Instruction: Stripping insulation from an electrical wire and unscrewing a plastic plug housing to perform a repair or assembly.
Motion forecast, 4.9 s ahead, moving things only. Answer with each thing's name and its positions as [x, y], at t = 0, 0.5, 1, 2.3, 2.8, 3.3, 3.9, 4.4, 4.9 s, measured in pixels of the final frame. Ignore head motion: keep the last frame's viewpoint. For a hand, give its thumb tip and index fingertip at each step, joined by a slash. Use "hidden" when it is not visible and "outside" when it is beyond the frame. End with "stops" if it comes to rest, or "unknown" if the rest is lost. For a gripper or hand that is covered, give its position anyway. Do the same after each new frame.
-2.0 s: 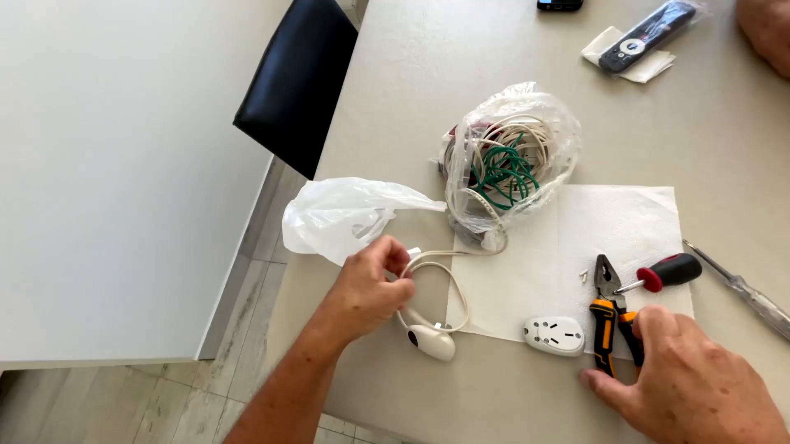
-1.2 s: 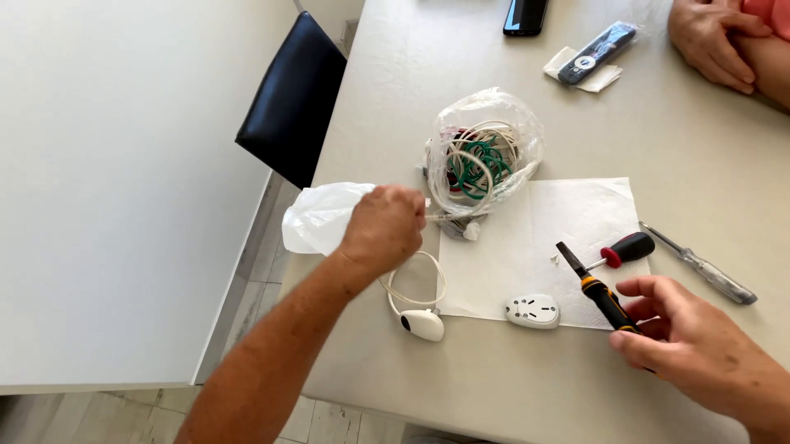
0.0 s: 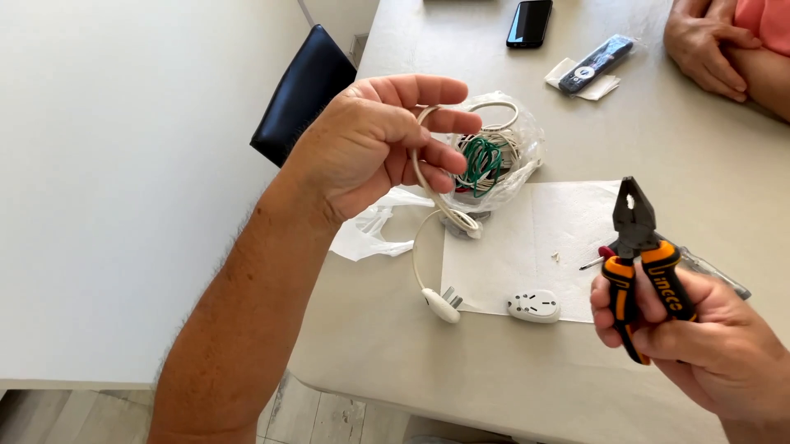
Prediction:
white electrical cord with plug: [454, 218] [515, 210] [533, 196] [481, 221] [465, 229] [459, 221] [446, 204] [473, 224] [481, 250]
orange and black pliers: [642, 261] [600, 278] [622, 308] [631, 307] stops
left hand: [428, 145]/[465, 101] [482, 129]/[500, 110] [503, 167]/[509, 136] [447, 62]/[413, 44] [446, 91]/[431, 85] [456, 102]/[455, 95] [451, 141]/[429, 136] [480, 151]/[462, 143] [511, 186]/[493, 167]
right hand: [630, 331]/[625, 308] [599, 300]/[627, 327] [621, 332]/[650, 327] [507, 338]/[490, 354] [479, 342]/[462, 336] [461, 312]/[451, 314] [426, 311]/[436, 249] [489, 164]/[486, 197] [507, 163]/[498, 163]

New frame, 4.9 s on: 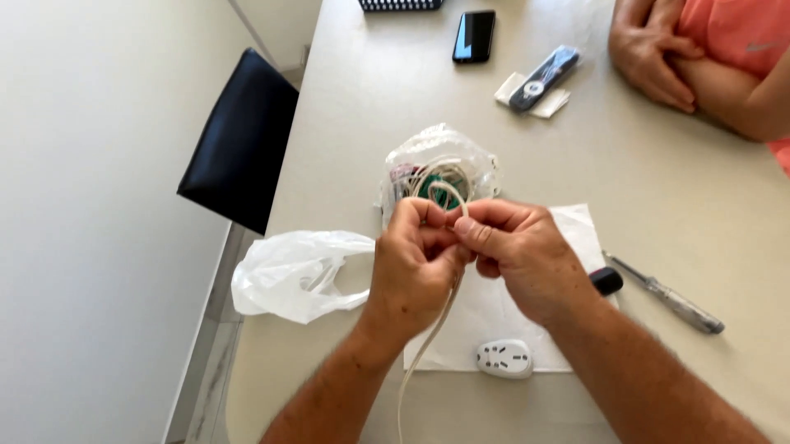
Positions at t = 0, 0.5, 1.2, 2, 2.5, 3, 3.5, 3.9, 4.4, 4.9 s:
white electrical cord with plug: [438, 323] [425, 345] [423, 352] [441, 405] outside [413, 383] [403, 371] [399, 384] [411, 402] [420, 412]
orange and black pliers: [608, 356] [608, 356] [608, 356] [612, 352] [606, 350] [662, 360] [590, 324] [541, 323] [526, 334] [503, 330]
left hand: [466, 245]/[443, 225] [464, 285]/[466, 292] [464, 300]/[459, 307] [471, 326]/[471, 328] outside [432, 281]/[436, 290] [449, 298]/[439, 283] [439, 321]/[458, 285] [445, 340]/[461, 284] [450, 354]/[470, 299]
right hand: [458, 219]/[449, 218] [461, 215]/[458, 216] [462, 216]/[459, 213] [627, 410]/[646, 381] [623, 405]/[633, 368] [704, 398]/[686, 397] [595, 358]/[567, 348] [564, 367]/[547, 367] [578, 379]/[548, 385] [549, 369]/[532, 379]

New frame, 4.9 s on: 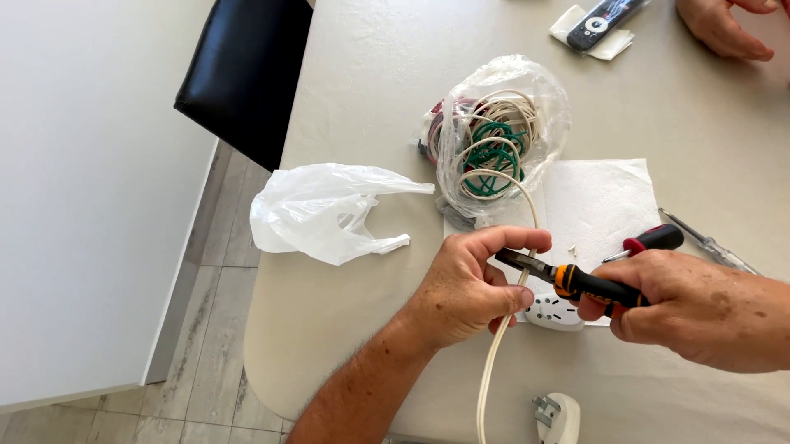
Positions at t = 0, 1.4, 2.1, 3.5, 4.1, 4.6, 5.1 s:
white electrical cord with plug: [490, 360] [485, 361] [496, 363] [518, 342] [544, 283] hidden hidden
orange and black pliers: [570, 281] [563, 280] [568, 281] [662, 281] [679, 324] outside outside
left hand: [528, 302]/[550, 245] [513, 296]/[546, 251] [521, 302]/[549, 253] [483, 263]/[494, 225] [563, 318]/[552, 306] [673, 259]/[668, 247] [663, 221]/[678, 202]
right hand: [624, 322]/[597, 331] [611, 317]/[552, 293] [571, 311]/[580, 316] [644, 306]/[646, 296] [648, 344]/[689, 310] [729, 304]/[724, 299] [729, 218]/[751, 238]

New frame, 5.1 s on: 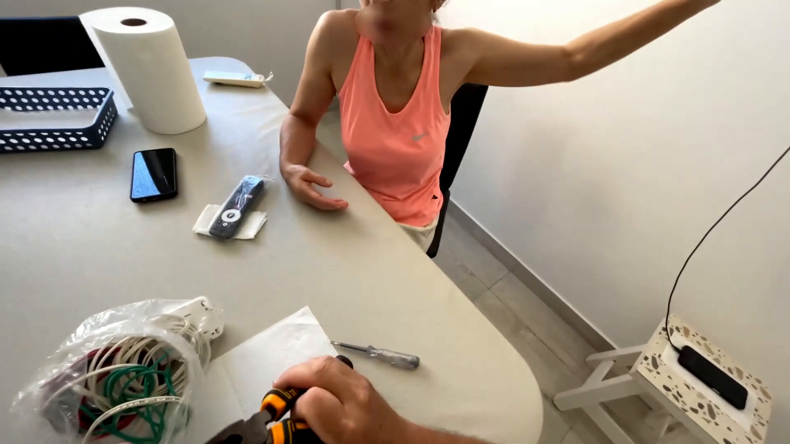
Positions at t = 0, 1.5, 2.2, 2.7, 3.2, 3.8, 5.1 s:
orange and black pliers: [274, 422] [289, 424] [289, 423] [289, 424] [294, 425] [295, 430] [296, 443]
left hand: [267, 422]/[269, 400] outside outside/[204, 442] outside outside outside outside
right hand: [281, 417]/[309, 415] [291, 441]/[313, 426] [289, 440]/[311, 423] [292, 439]/[317, 427] [294, 431]/[324, 428] outside/[329, 426] outside/[328, 441]

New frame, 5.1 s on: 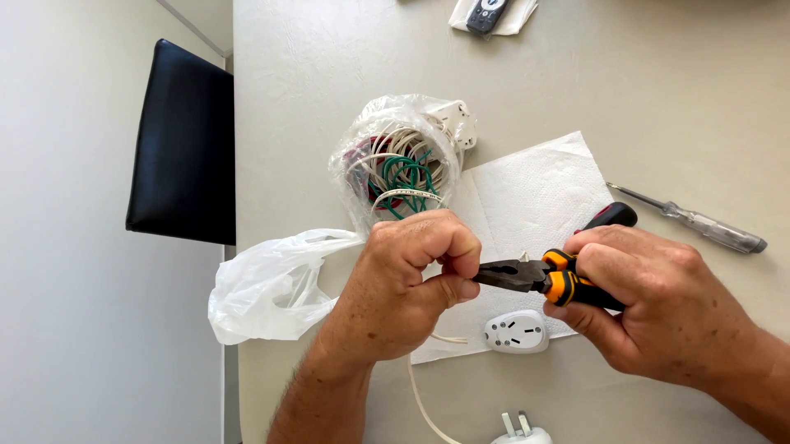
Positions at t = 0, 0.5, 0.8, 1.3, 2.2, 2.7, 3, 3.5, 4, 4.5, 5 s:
white electrical cord with plug: [416, 392] [411, 385] [414, 379] [418, 375] [421, 386] [423, 388] [430, 392] [465, 364] [462, 363] [462, 371] [467, 373]
orange and black pliers: [557, 276] [549, 282] [550, 267] [559, 255] [557, 258] [558, 254] [562, 254] [565, 253] [559, 246] [563, 247] [566, 247]
left hand: [472, 288]/[456, 280] [470, 283]/[454, 269] [467, 260]/[462, 249] [461, 240]/[472, 247] [451, 254]/[453, 270] [453, 260]/[446, 271] [456, 259]/[448, 272] [456, 260]/[460, 272] [457, 241]/[448, 264] [465, 247]/[455, 264] [462, 257]/[462, 264]
right hand: [548, 309]/[596, 290] [543, 311]/[550, 301] [544, 293]/[586, 286] [550, 275]/[603, 274] [554, 263]/[607, 272] [556, 266]/[614, 272] [560, 263]/[616, 271] [567, 255]/[615, 267] [562, 247]/[605, 264] [583, 242]/[610, 260] [580, 229]/[616, 256]

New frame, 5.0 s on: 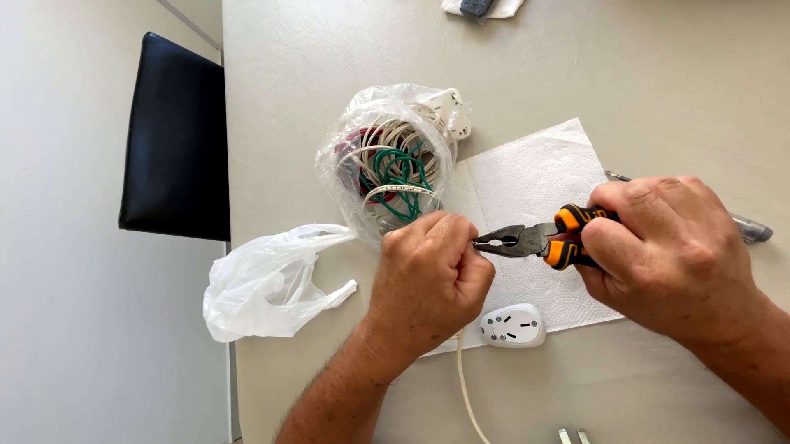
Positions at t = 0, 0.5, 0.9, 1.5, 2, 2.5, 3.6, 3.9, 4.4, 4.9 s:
white electrical cord with plug: [460, 370] [500, 343] [502, 336] [465, 368] [465, 372] [448, 389] [462, 328] [458, 328] [447, 330] [433, 337]
orange and black pliers: [563, 238] [566, 237] [572, 233] [547, 265] [537, 266] [535, 269] [564, 243] [571, 238] [579, 231] [566, 229]
left hand: [455, 251]/[455, 258] [460, 254]/[465, 267] [463, 247]/[481, 263] [458, 270]/[441, 296] [433, 271]/[428, 302] [413, 283]/[411, 315] [375, 302]/[383, 326] [365, 299]/[375, 323] [347, 297]/[356, 327] [344, 288]/[364, 305]
right hand: [578, 220]/[615, 248] [594, 204]/[622, 245] [593, 202]/[627, 242] [536, 266]/[584, 279] [519, 284]/[537, 269] [515, 288]/[530, 278] [543, 265]/[558, 263] [548, 260]/[564, 263] [553, 254]/[569, 257] [547, 250]/[562, 249]

